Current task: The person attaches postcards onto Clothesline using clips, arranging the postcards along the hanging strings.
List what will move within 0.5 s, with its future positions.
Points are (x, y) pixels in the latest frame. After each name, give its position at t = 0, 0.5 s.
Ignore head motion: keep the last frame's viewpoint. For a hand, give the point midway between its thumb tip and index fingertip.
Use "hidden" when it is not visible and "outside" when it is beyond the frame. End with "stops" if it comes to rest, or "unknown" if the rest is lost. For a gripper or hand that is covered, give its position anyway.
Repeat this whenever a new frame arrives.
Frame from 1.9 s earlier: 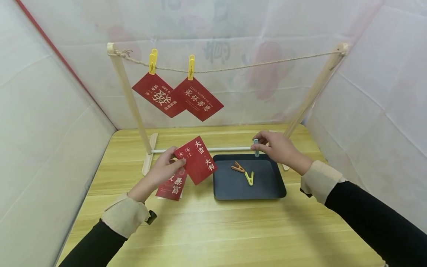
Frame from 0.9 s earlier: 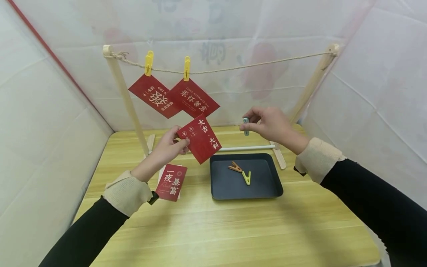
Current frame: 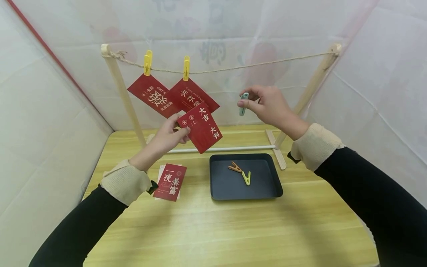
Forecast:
red postcard reading 大吉大利: (200, 128) (200, 119)
light blue clothespin: (244, 104) (241, 95)
right hand: (242, 100) (240, 90)

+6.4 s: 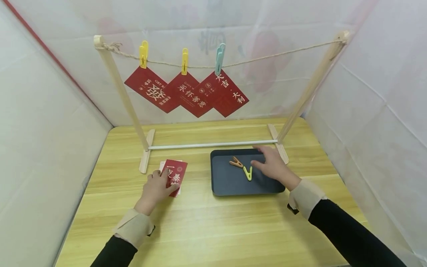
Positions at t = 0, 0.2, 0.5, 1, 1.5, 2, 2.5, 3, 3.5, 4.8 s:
red postcard reading 一夜暴富: (173, 177) (173, 177) (173, 180) (172, 178) (169, 179) (165, 182) (174, 175) (183, 163) (187, 153) (207, 133)
pale yellow looped clothespin: (248, 174) (248, 174) (248, 175) (252, 180) (256, 184) (257, 183) (258, 183) (260, 170) (262, 158) (266, 123)
left hand: (174, 180) (175, 180) (171, 183) (169, 180) (165, 180) (160, 179) (165, 169) (174, 163) (181, 153) (200, 134)
right hand: (256, 154) (254, 166) (252, 176) (255, 188) (259, 191) (256, 185) (258, 185) (260, 171) (262, 156) (265, 120)

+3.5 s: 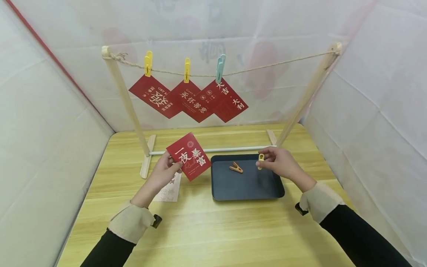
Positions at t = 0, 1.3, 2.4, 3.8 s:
red postcard reading 一夜暴富: (189, 156) (208, 138) (227, 126) (242, 110)
pale yellow looped clothespin: (261, 161) (265, 128) (265, 108) (264, 60)
left hand: (182, 157) (201, 139) (221, 127) (236, 113)
right hand: (261, 159) (264, 125) (264, 103) (267, 51)

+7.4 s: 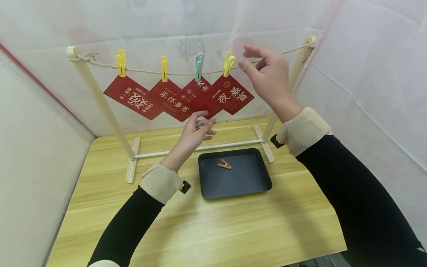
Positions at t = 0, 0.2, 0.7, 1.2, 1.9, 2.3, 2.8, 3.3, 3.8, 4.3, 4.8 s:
white postcard with red characters: hidden hidden (156, 187) (156, 187) (157, 190) (158, 195) (158, 196) (160, 203) (161, 202) (169, 190) (172, 179)
orange clothespin: (224, 164) (224, 164) (224, 164) (224, 164) (224, 164) (224, 173) (227, 178) (226, 179) (229, 175) (233, 171) (239, 157)
left hand: (212, 118) (199, 127) (155, 165) (158, 190) (162, 203) (162, 208) (160, 204) (160, 200) (157, 190) (159, 180) (162, 168)
right hand: (244, 50) (257, 54) (253, 111) (229, 163) (225, 177) (231, 184) (226, 179) (224, 183) (227, 184) (232, 175) (238, 159)

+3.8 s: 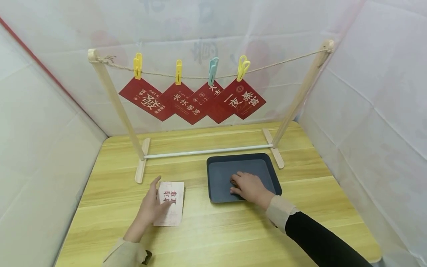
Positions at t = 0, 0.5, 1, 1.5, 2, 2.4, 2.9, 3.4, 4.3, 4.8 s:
white postcard with red characters: (169, 203) (177, 191) (181, 181) (191, 169) (201, 157) (211, 147) (232, 136) (242, 128) (261, 119) (269, 109)
orange clothespin: (238, 180) (242, 176) (249, 163) (262, 149) (274, 139) (283, 132) (291, 123) (297, 113) (302, 93) (302, 79)
left hand: (166, 191) (168, 181) (172, 170) (182, 156) (192, 145) (201, 134) (222, 121) (234, 113) (254, 105) (259, 100)
right hand: (235, 189) (241, 180) (247, 164) (260, 150) (272, 138) (279, 130) (287, 120) (292, 109) (297, 86) (298, 71)

